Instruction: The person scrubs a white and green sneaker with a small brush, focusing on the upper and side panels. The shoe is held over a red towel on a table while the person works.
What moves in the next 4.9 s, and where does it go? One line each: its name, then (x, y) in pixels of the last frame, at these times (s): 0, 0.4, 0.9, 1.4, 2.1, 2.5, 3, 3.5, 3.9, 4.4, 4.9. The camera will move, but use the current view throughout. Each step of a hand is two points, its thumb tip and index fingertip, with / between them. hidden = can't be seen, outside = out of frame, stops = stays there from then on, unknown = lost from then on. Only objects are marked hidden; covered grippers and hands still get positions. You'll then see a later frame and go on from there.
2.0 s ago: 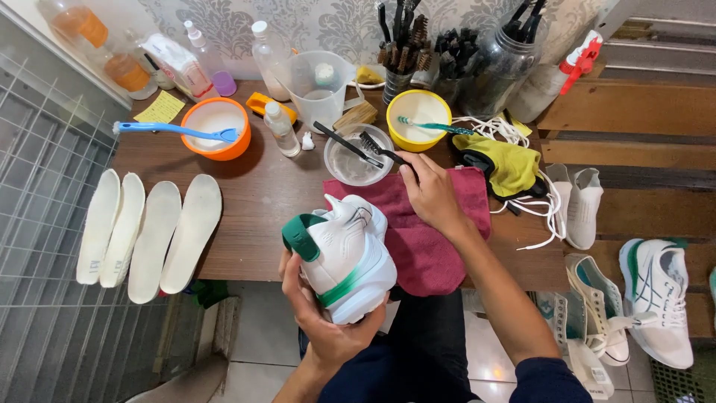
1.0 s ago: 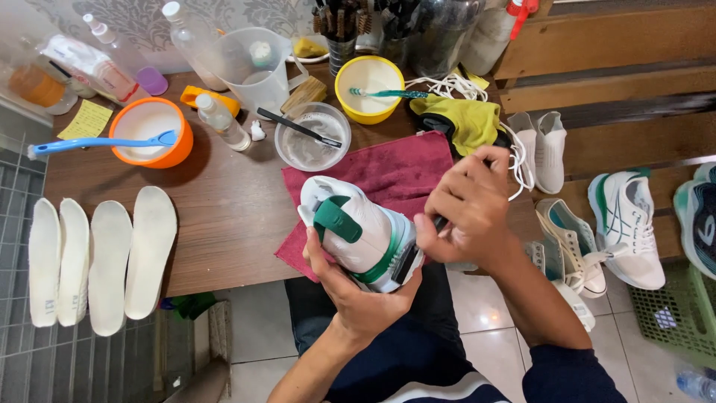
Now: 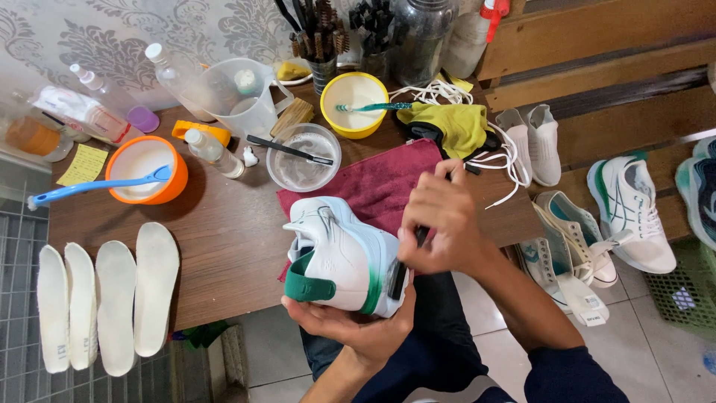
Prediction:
white and green sneaker: (341, 257) (333, 262) (324, 263) (325, 263) (322, 260) (327, 258) (331, 254) (339, 250) stops
small black scrubbing brush: (407, 260) (403, 258) (399, 249) (403, 259) (400, 262) (402, 249) (406, 249) (405, 251) (401, 276) (393, 281) (390, 281)
left hand: (410, 275)/(285, 303) (404, 282)/(275, 321) (392, 280)/(258, 319) (389, 283)/(263, 312) (382, 278)/(258, 291) (384, 270)/(261, 276) (393, 271)/(270, 272) (407, 268)/(284, 271) (406, 262)/(286, 267) (408, 269)/(296, 267) (404, 269)/(288, 261)
right hand: (407, 227)/(418, 237) (404, 223)/(418, 239) (398, 209)/(409, 233) (399, 219)/(410, 241) (406, 222)/(416, 232) (404, 212)/(416, 221) (399, 215)/(418, 219) (401, 208)/(416, 216) (395, 235)/(415, 241) (394, 243)/(410, 247) (387, 244)/(408, 245)

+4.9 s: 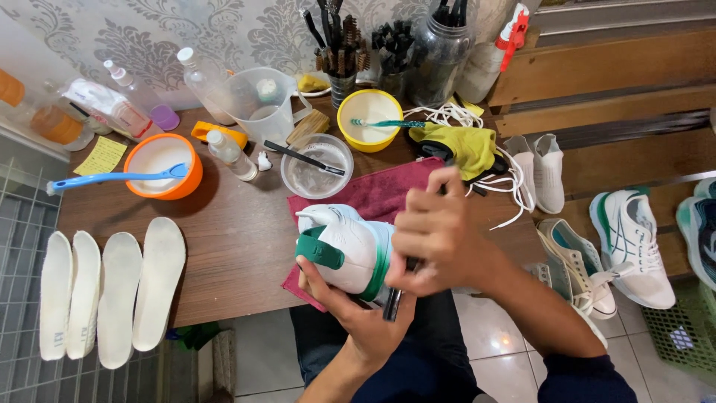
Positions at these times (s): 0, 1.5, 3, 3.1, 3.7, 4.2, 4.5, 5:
white and green sneaker: (348, 251) (337, 256) (352, 259) (356, 260) (352, 269) (352, 271) (347, 274) (346, 273)
small black scrubbing brush: (399, 288) (397, 229) (413, 248) (417, 241) (411, 246) (410, 246) (421, 227) (414, 248)
left hand: (412, 278)/(301, 260) (400, 266)/(273, 265) (411, 265)/(303, 240) (413, 267)/(308, 240) (410, 280)/(309, 263) (412, 280)/(308, 262) (406, 285)/(299, 273) (406, 286)/(299, 273)
right hand: (399, 251)/(419, 254) (396, 203)/(421, 220) (410, 216)/(430, 243) (416, 207)/(434, 235) (414, 208)/(427, 222) (417, 208)/(428, 221) (428, 191)/(443, 212) (419, 208)/(440, 229)

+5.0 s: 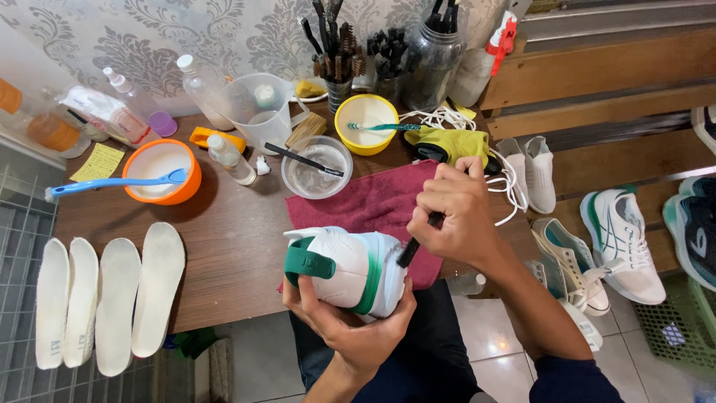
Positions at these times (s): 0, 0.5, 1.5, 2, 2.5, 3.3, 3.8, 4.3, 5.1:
white and green sneaker: (349, 270) (349, 269) (328, 271) (327, 273) (339, 278) (339, 257) (336, 277) (322, 278) (324, 271)
small black scrubbing brush: (415, 243) (403, 242) (400, 240) (396, 240) (412, 252) (411, 250) (394, 249) (378, 236) (378, 228)
left hand: (408, 281)/(303, 270) (408, 280)/(302, 271) (392, 280)/(274, 277) (391, 282)/(271, 281) (399, 286)/(282, 264) (388, 282)/(297, 233) (376, 293)/(299, 247) (362, 293)/(290, 246) (362, 282)/(292, 239)
right hand: (419, 203)/(439, 224) (405, 204)/(426, 222) (397, 205)/(413, 228) (385, 209)/(404, 231) (417, 214)/(429, 237) (415, 209)/(429, 231) (389, 217)/(401, 231) (370, 211)/(387, 225) (370, 205)/(388, 218)

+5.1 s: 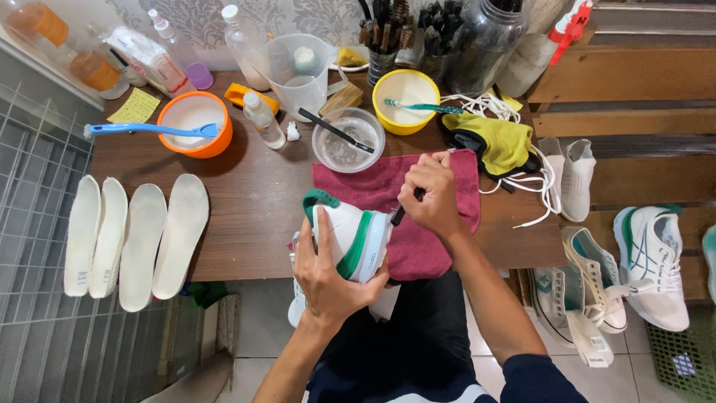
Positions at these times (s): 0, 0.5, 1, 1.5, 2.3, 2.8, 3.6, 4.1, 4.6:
white and green sneaker: (345, 244) (344, 244) (349, 244) (353, 245) (364, 252) (356, 250) (344, 237) (338, 239) (348, 235)
small black scrubbing brush: (404, 209) (401, 223) (405, 227) (406, 238) (408, 239) (402, 247) (368, 141) (359, 138) (390, 142)
left hand: (381, 261)/(319, 207) (381, 258)/(321, 206) (390, 259)/(327, 209) (391, 262)/(336, 209) (405, 270)/(358, 217) (401, 272)/(352, 220) (381, 252)/(319, 204) (381, 252)/(312, 200) (384, 254)/(313, 200)
right hand: (399, 185)/(415, 201) (394, 195)/(409, 207) (404, 199)/(412, 215) (396, 214)/(414, 221) (400, 216)/(417, 217) (398, 221)/(409, 223) (377, 143)/(379, 139) (365, 137)/(364, 131) (396, 146)/(391, 141)

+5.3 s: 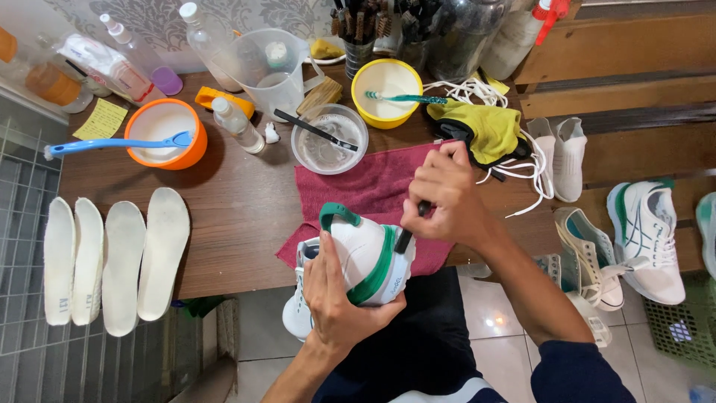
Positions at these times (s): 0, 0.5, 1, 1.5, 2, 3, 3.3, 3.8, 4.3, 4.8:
white and green sneaker: (358, 263) (359, 263) (357, 263) (358, 261) (352, 256) (352, 241) (354, 238) (353, 239) (349, 240) (350, 246)
small black scrubbing brush: (409, 229) (407, 256) (404, 271) (420, 258) (416, 246) (414, 220) (411, 221) (411, 212) (404, 227) (402, 235)
left hand: (398, 280)/(323, 237) (403, 281)/(329, 237) (404, 279)/(328, 236) (402, 279)/(326, 235) (396, 279)/(319, 229) (385, 261)/(314, 196) (388, 258)/(319, 190) (389, 255)/(321, 191) (388, 253)/(318, 194) (402, 248)/(340, 195)
right hand: (413, 196)/(425, 208) (407, 222)/(420, 229) (402, 235)/(417, 242) (424, 222)/(436, 233) (420, 212)/(433, 225) (416, 190)/(431, 204) (415, 190)/(430, 204) (416, 182)/(431, 196) (407, 196)/(422, 211) (401, 205)/(415, 211)

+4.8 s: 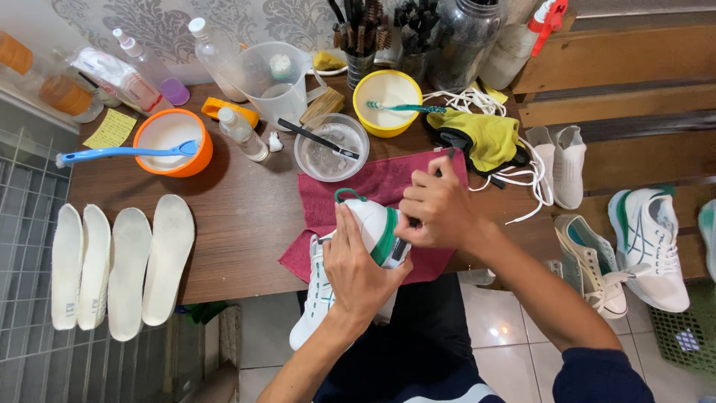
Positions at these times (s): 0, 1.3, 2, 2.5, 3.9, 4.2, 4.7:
white and green sneaker: (352, 252) (357, 282) (355, 281) stops
small black scrubbing brush: (404, 241) (411, 213) (407, 237) (410, 212) (415, 212) (415, 217) (415, 222)
left hand: (404, 254)/(343, 201) (364, 227)/(357, 222) (363, 224)/(356, 218) (367, 218)/(352, 215) (364, 215)/(346, 214) stops
right hand: (403, 211)/(416, 217) (411, 190)/(426, 202) (394, 224)/(404, 237) (408, 190)/(423, 200) (421, 193)/(432, 206) (422, 198)/(432, 213) (422, 203)/(430, 218)

